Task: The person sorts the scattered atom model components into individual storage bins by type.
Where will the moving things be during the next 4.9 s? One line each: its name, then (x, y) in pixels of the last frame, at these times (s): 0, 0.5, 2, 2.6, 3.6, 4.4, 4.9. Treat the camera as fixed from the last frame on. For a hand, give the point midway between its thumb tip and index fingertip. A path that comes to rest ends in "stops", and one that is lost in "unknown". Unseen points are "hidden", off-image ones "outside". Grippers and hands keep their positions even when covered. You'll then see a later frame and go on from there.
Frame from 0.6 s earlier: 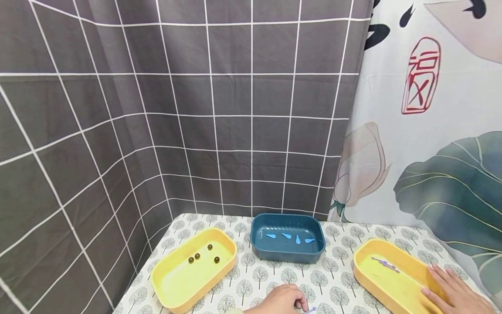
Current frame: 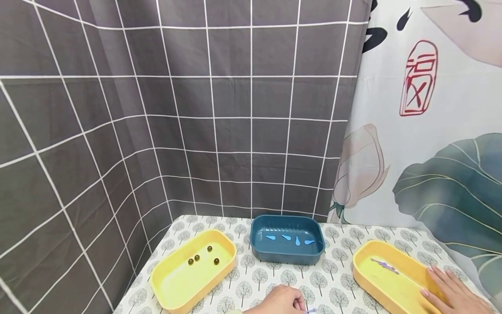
small purple bond stick: (311, 311) (319, 308) (345, 287) (356, 276) (382, 263) (394, 264) (386, 279)
left hand: outside (316, 312) (345, 289) (358, 278) (382, 262) (393, 264) (393, 261)

